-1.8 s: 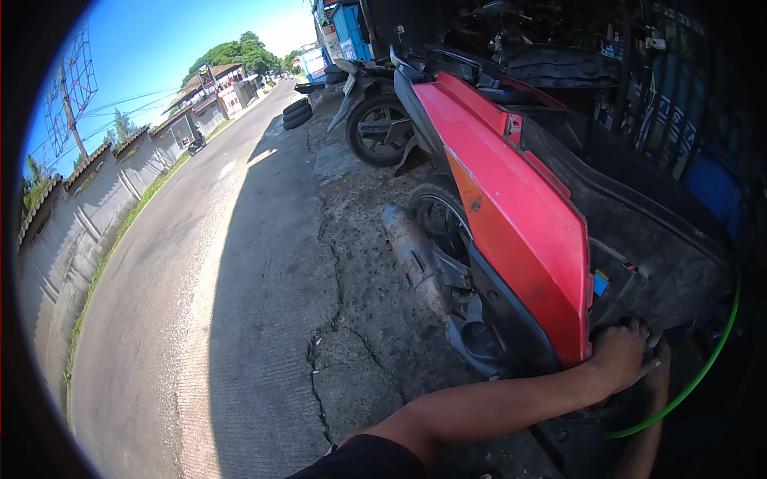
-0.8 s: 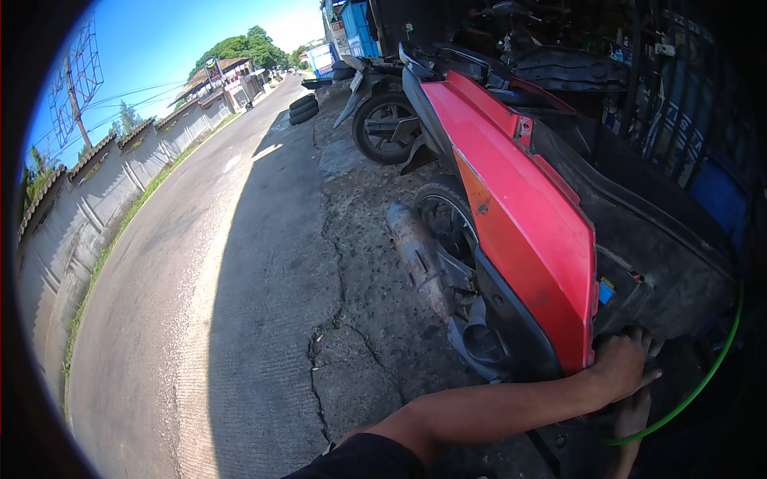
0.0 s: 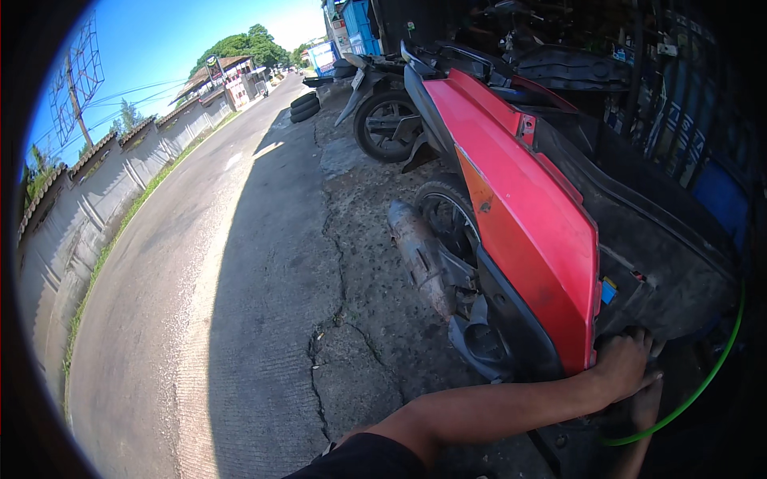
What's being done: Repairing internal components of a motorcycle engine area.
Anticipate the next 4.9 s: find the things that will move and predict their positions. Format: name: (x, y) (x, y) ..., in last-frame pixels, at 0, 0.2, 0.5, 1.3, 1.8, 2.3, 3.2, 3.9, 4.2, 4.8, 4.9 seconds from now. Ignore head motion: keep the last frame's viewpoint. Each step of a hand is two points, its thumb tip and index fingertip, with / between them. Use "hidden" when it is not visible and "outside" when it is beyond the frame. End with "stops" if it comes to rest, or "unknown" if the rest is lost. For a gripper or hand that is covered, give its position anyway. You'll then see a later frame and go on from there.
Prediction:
right hand: (636, 372)/(633, 369) (620, 386)/(618, 374) (653, 371)/(650, 367) (652, 357)/(650, 351) (640, 375)/(635, 364) (624, 382)/(627, 368) (654, 361)/(650, 360) (647, 368)/(642, 364) (639, 372)/(638, 368) (648, 354)/(647, 345) (648, 352)/(648, 343)

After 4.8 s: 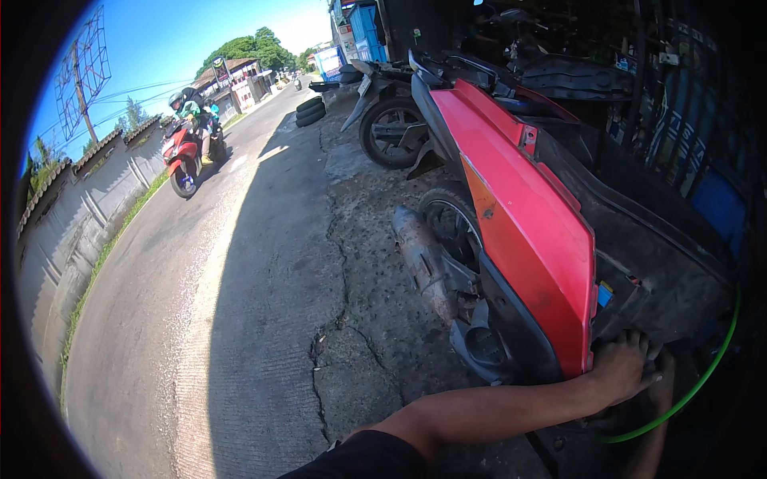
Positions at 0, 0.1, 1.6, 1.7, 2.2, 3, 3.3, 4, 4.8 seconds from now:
right hand: (644, 357)/(643, 349) (644, 355)/(644, 347) (647, 372)/(646, 364) (646, 363)/(646, 354) (617, 386)/(610, 378) (629, 376)/(626, 370) (642, 379)/(639, 373) (621, 387)/(615, 382) (623, 384)/(617, 378)

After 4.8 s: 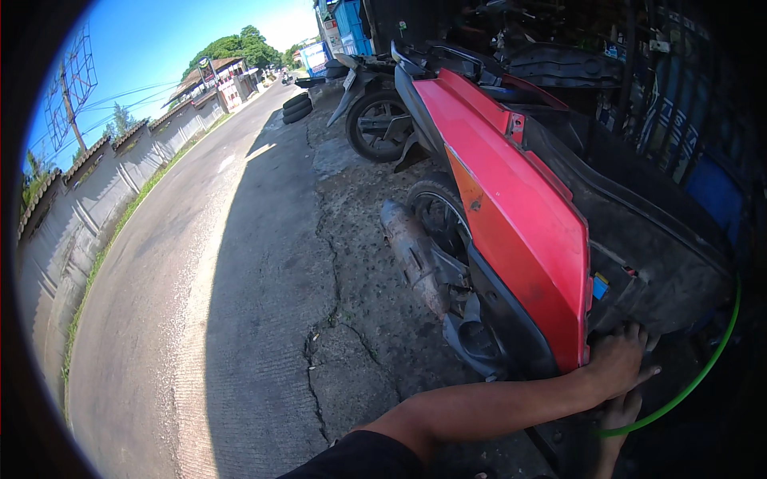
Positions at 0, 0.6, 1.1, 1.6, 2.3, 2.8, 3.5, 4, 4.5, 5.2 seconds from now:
right hand: (623, 376)/(617, 369) (612, 383)/(619, 370) (649, 347)/(647, 340) (630, 379)/(620, 380) (639, 366)/(635, 361) (627, 377)/(619, 376) (623, 379)/(612, 371) (624, 369)/(628, 361) (644, 351)/(642, 350) (644, 358)/(644, 353)

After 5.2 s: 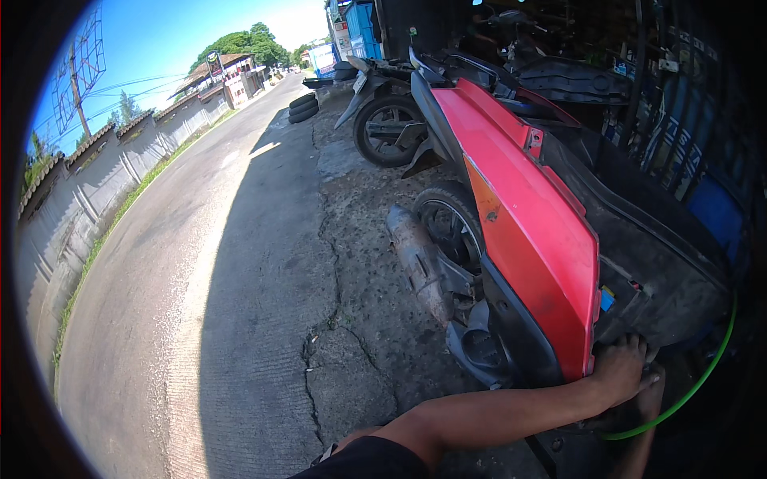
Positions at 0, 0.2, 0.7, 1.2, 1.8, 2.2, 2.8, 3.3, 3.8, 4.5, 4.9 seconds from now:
green hose: (700, 382) (703, 382) (701, 380) (698, 385) (700, 382) (700, 384) (698, 394) (699, 388) (697, 389) (695, 401) (692, 373)
right hand: (638, 369)/(638, 364) (634, 369)/(638, 362) (634, 375)/(636, 370) (611, 391)/(615, 376) (630, 372)/(624, 369) (640, 375)/(637, 367) (615, 386)/(618, 378) (641, 359)/(642, 352) (622, 387)/(618, 380) (615, 387)/(611, 379) (645, 365)/(644, 358)

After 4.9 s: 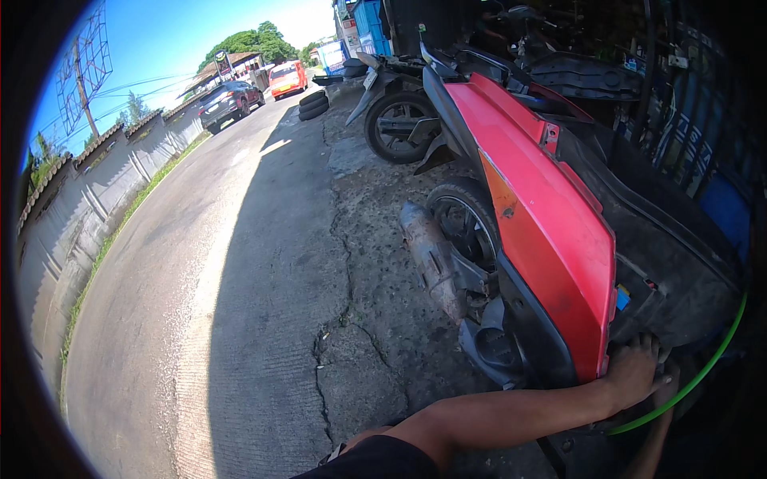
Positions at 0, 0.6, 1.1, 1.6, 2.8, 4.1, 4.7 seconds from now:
right hand: (655, 366)/(654, 359) (640, 389)/(635, 387) (617, 396)/(617, 385) (642, 377)/(645, 367) (661, 361)/(658, 354) (637, 386)/(636, 377) (649, 367)/(652, 355)

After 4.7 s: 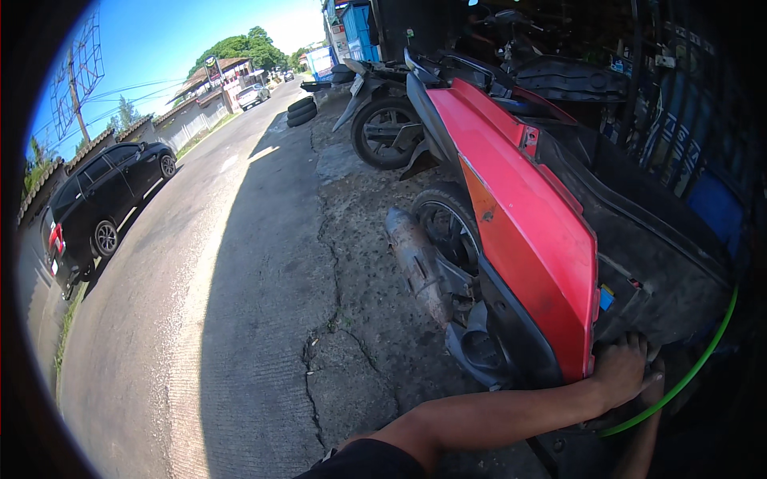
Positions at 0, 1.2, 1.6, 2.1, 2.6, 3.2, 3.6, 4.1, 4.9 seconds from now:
right hand: (639, 364)/(642, 353) (637, 374)/(637, 358) (623, 377)/(629, 360) (642, 364)/(646, 348) (633, 375)/(630, 366) (636, 370)/(640, 361) (631, 377)/(633, 368) (626, 379)/(630, 370) (638, 366)/(638, 357)

